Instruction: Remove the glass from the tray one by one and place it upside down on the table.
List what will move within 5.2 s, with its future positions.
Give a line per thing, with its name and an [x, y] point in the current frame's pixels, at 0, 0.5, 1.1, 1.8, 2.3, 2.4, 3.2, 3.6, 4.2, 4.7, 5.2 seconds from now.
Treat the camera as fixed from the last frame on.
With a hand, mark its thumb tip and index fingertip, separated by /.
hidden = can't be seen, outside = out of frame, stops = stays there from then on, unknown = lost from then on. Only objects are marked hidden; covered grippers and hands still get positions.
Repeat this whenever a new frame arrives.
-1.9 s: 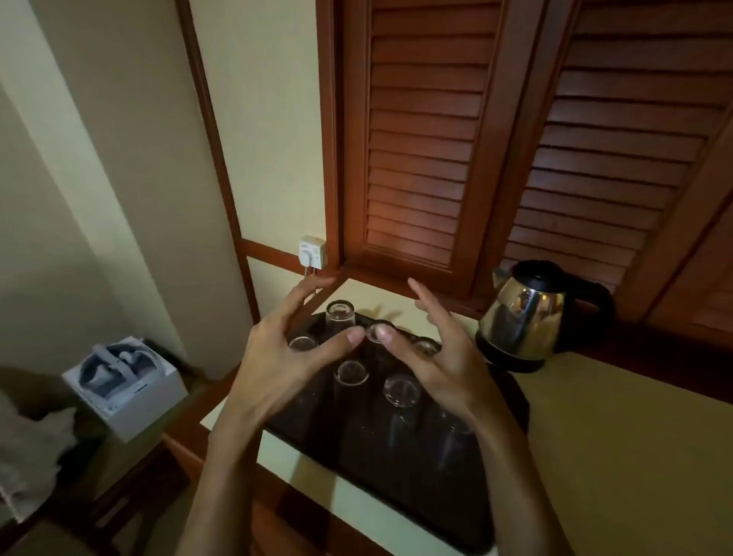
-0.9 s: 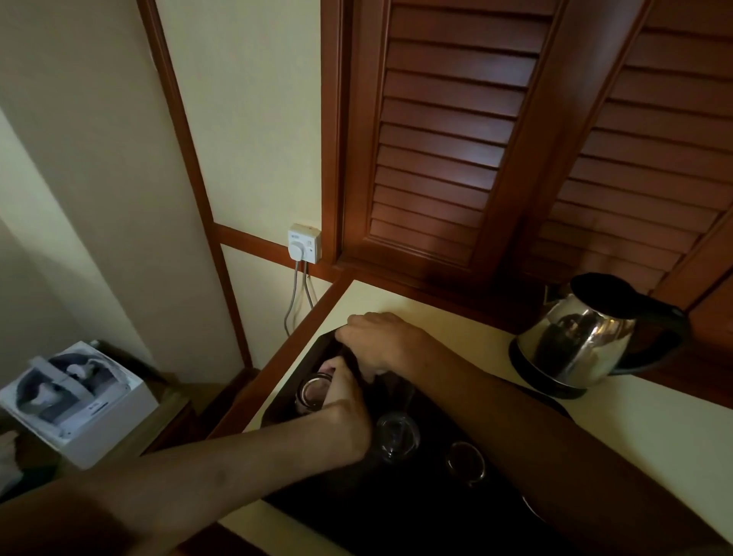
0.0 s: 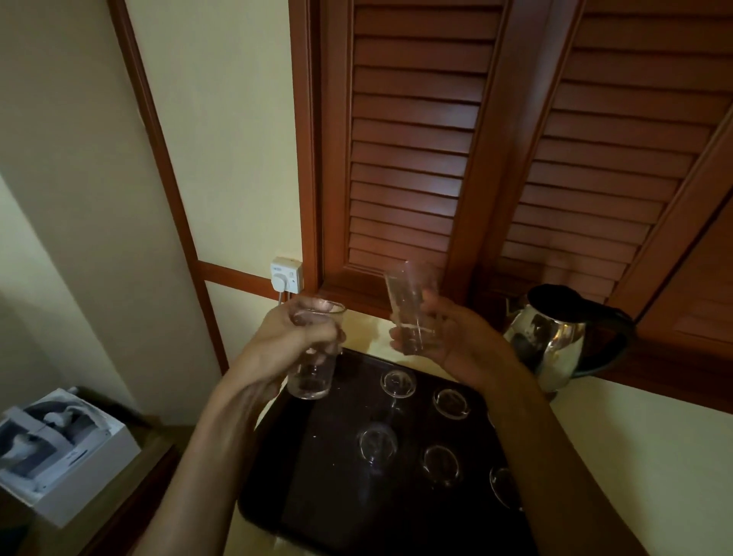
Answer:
wide clear drinking glass: [314, 349] [349, 358] [593, 437] outside outside outside outside stops
clear drinking glass: [413, 307] [420, 346] [678, 427] [730, 494] [702, 482] [701, 482] stops
clear drinking glass: [377, 456] [377, 456] [377, 456] [377, 456] [377, 456] [377, 456] [377, 456] [377, 456] [353, 438] [335, 424] [352, 363]
clear drinking glass: [396, 398] [396, 398] [396, 398] [396, 398] [396, 398] [396, 398] [396, 398] [396, 398] [390, 396] [418, 374] [454, 347]
left hand: [341, 336]/[339, 314] [391, 344]/[373, 316] [650, 447]/[606, 399] outside outside outside outside outside/[700, 438] [398, 415]/[368, 394] [328, 481]/[351, 432] [370, 360]/[365, 335]
right hand: [415, 301]/[396, 305] [406, 317]/[402, 306] [640, 411]/[638, 378] [701, 510]/[693, 463] [671, 498]/[674, 460] [670, 496]/[675, 460] outside [669, 507]/[657, 382] [393, 410]/[365, 372] [367, 378]/[368, 365] [427, 355]/[451, 325]

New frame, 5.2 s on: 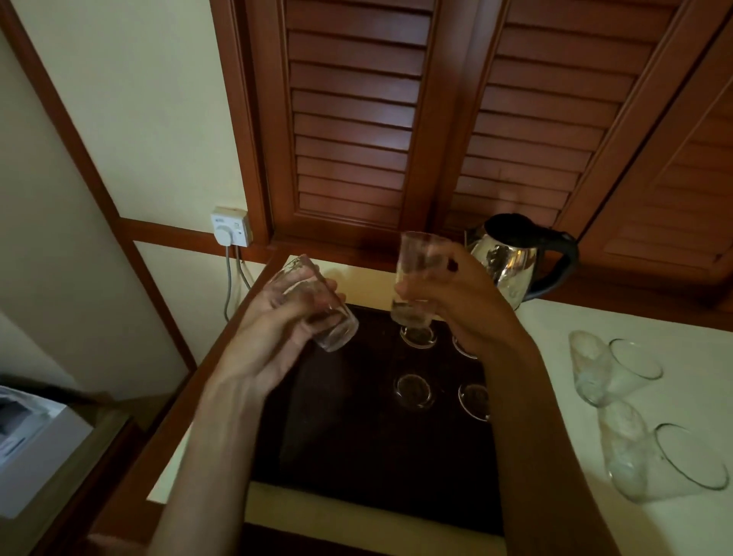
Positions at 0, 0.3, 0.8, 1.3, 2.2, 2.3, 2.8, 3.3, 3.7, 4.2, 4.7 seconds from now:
clear drinking glass: [316, 304] [349, 313] [530, 353] outside outside outside outside outside outside stops
clear drinking glass: [418, 280] [438, 285] [596, 313] outside [727, 396] [721, 394] [695, 389] [698, 389] [711, 392] stops
clear drinking glass: [410, 405] [410, 405] [410, 405] [410, 405] [410, 405] [410, 405] [410, 405] [410, 405] [410, 405] [410, 405] [393, 396]
left hand: [335, 299]/[327, 275] [383, 303]/[366, 276] [572, 360]/[553, 323] outside outside outside outside outside outside outside [509, 340]/[502, 301]
right hand: [393, 289]/[414, 258] [418, 297]/[428, 260] [571, 304]/[579, 281] outside [711, 405]/[704, 380] [707, 404]/[698, 377] [690, 408]/[673, 381] [691, 408]/[676, 384] outside outside [487, 343]/[487, 289]

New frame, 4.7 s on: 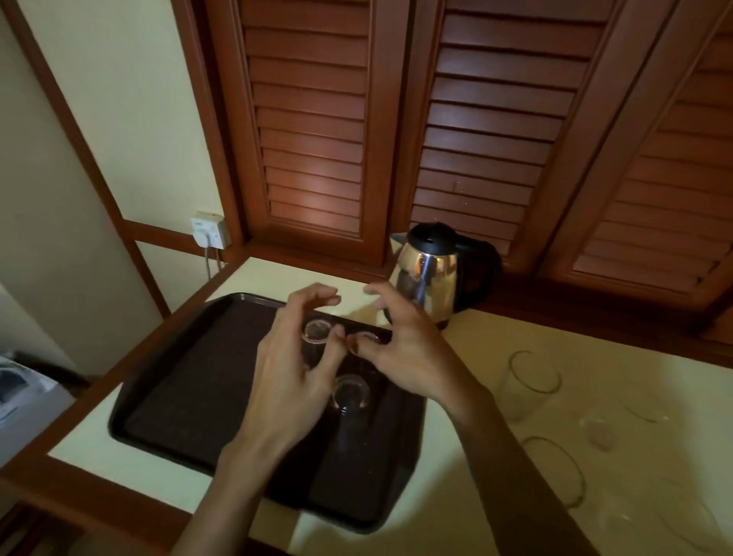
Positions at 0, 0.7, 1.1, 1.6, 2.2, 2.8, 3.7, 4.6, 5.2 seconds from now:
clear drinking glass: [270, 384] [259, 371] [254, 364] [265, 311] [513, 377] outside outside outside outside
clear drinking glass: [318, 346] [301, 333] [314, 313] [376, 297] [576, 363] outside [713, 434] [701, 434] [706, 433]
left hand: [342, 329]/[335, 292] [290, 369]/[262, 356] [250, 386]/[250, 355] [296, 332]/[290, 301] [560, 403]/[548, 360] outside outside outside outside
right hand: [347, 335]/[360, 286] [301, 353]/[292, 330] [302, 324]/[319, 302] [381, 286]/[358, 267] [563, 347]/[560, 324] outside [698, 441]/[704, 411] [687, 445]/[692, 419] outside

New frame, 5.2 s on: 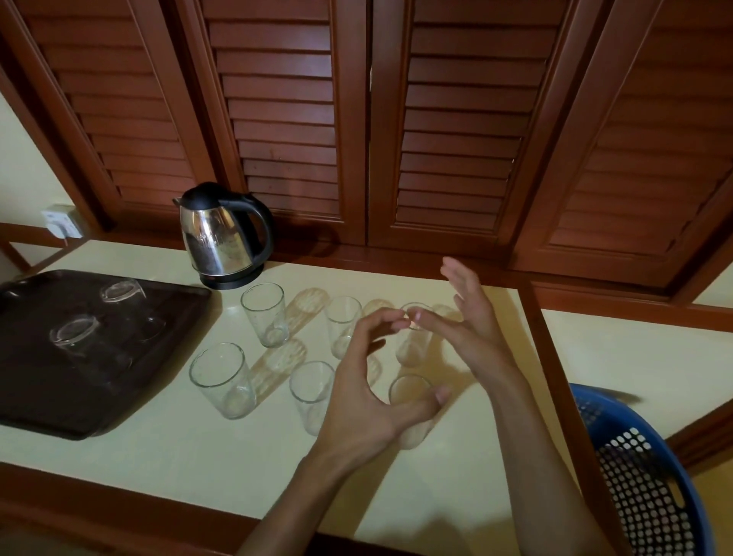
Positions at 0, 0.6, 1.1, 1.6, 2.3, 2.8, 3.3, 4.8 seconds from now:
clear drinking glass: [90, 349] [90, 349] [69, 336] [47, 324] [49, 299] [31, 262] [134, 278] [495, 405]
clear drinking glass: [134, 310] [134, 310] [134, 310] [128, 305] [133, 261] [146, 254] [253, 280] [488, 342]
left hand: [445, 387]/[403, 312] [205, 271]/[194, 207] [104, 311]/[83, 268] [63, 341]/[74, 312] [60, 320]/[74, 297] [66, 264]/[77, 245] [160, 283]/[187, 255] [528, 422]/[508, 397]
right hand: [409, 314]/[440, 259] [218, 233]/[269, 186] [111, 299]/[114, 254] [108, 321]/[118, 297] [107, 263]/[141, 260] [108, 247]/[139, 244] [211, 258]/[242, 258] [463, 352]/[474, 328]

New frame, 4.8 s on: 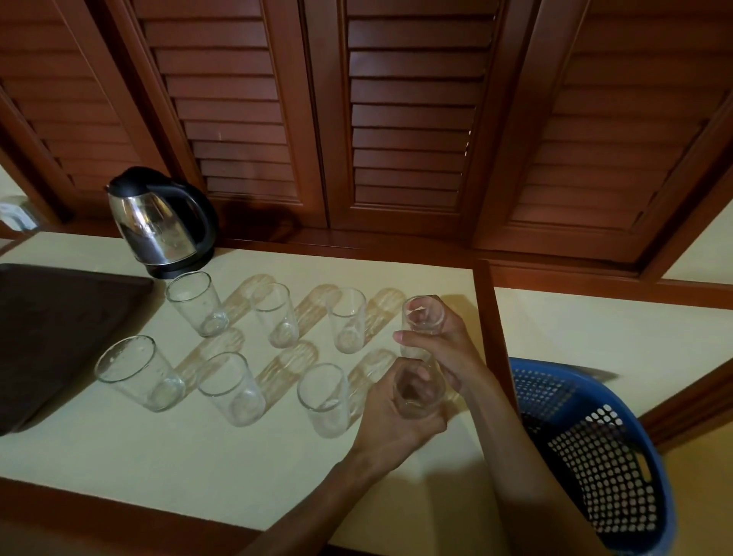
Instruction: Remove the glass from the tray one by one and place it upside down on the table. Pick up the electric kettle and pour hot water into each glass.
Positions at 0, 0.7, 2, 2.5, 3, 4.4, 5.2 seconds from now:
clear drinking glass: [417, 392] [418, 398] [401, 415] stops
steel electric kettle with black handle: [155, 222] [155, 222] [155, 222] [155, 222] [158, 225] [92, 184] [130, 288]
left hand: [448, 409]/[430, 384] [440, 420]/[427, 393] [219, 255]/[225, 233] [75, 200]/[81, 192] [130, 198]/[128, 194] [9, 180]/[92, 178] [12, 297]/[134, 274]
right hand: [394, 338]/[407, 312] [399, 340]/[408, 316] [219, 217]/[247, 187] [143, 196]/[173, 180] [181, 175]/[180, 204] [98, 62]/[86, 95] [165, 157]/[154, 305]

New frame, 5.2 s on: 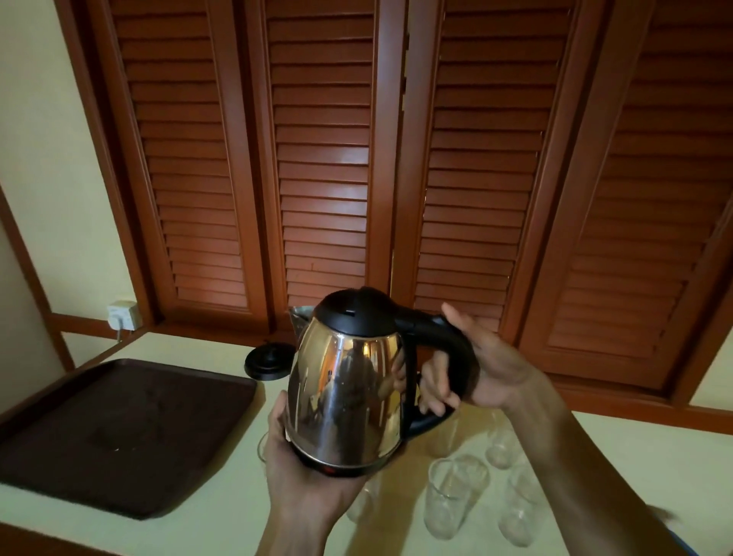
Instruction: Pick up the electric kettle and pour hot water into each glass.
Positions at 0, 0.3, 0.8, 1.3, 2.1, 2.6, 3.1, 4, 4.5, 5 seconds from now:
wide clear drinking glass: [273, 461] [273, 461] [273, 461] [273, 461] [273, 461] [280, 462] [279, 408] [286, 416] [285, 425] [283, 429]
steel electric kettle with black handle: [348, 382] [338, 367] [313, 359] [306, 366] [350, 374] [359, 394] [362, 396] [385, 383] stops
left hand: [298, 382]/[352, 372] [291, 374]/[343, 360] [265, 369]/[321, 359] [260, 374]/[309, 363] [306, 420]/[301, 393] [308, 474]/[287, 445] [298, 427]/[286, 396] [298, 439]/[287, 406] [298, 448]/[288, 416] [297, 450]/[289, 420]
right hand: [433, 309]/[425, 390] [415, 288]/[444, 356] [389, 289]/[383, 337] [382, 293]/[380, 349] [419, 301]/[419, 336] [418, 320]/[420, 340] [395, 306]/[399, 326] [361, 284]/[396, 302] [354, 283]/[390, 302] [357, 283]/[385, 303]

